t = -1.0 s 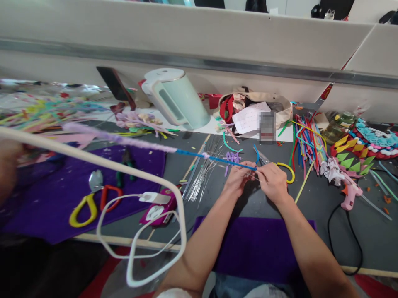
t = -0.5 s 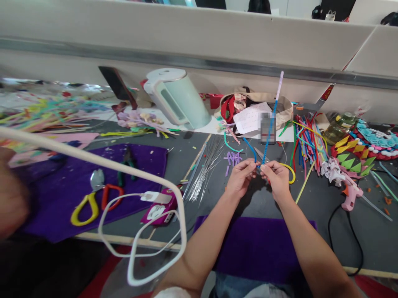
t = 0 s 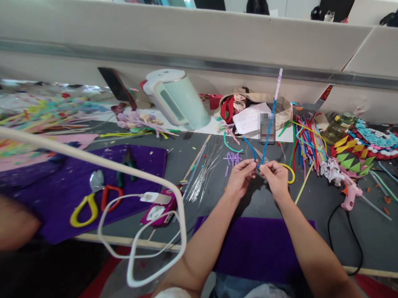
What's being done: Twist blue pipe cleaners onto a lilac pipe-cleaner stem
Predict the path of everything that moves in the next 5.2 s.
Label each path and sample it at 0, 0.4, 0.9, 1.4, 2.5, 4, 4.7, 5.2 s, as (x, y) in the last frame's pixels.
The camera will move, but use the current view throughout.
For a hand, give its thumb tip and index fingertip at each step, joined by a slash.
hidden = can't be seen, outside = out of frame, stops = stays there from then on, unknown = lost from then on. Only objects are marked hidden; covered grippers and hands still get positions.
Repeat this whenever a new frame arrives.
lilac stem wrapped with blue pipe cleaners: (272, 115) (272, 116) (263, 110) (271, 117) (187, 171) (215, 143) (280, 116) (276, 119)
left hand: (256, 165)/(255, 162) (256, 164)/(254, 163) (257, 167)/(256, 164) (258, 168)/(255, 166) (252, 163)/(251, 170) (256, 165)/(256, 165) stops
right hand: (262, 166)/(262, 169) (261, 167)/(261, 170) (263, 167)/(263, 170) (262, 166)/(262, 169) (254, 177)/(251, 179) (263, 170)/(261, 172) (263, 166)/(263, 169) (262, 167)/(264, 172)

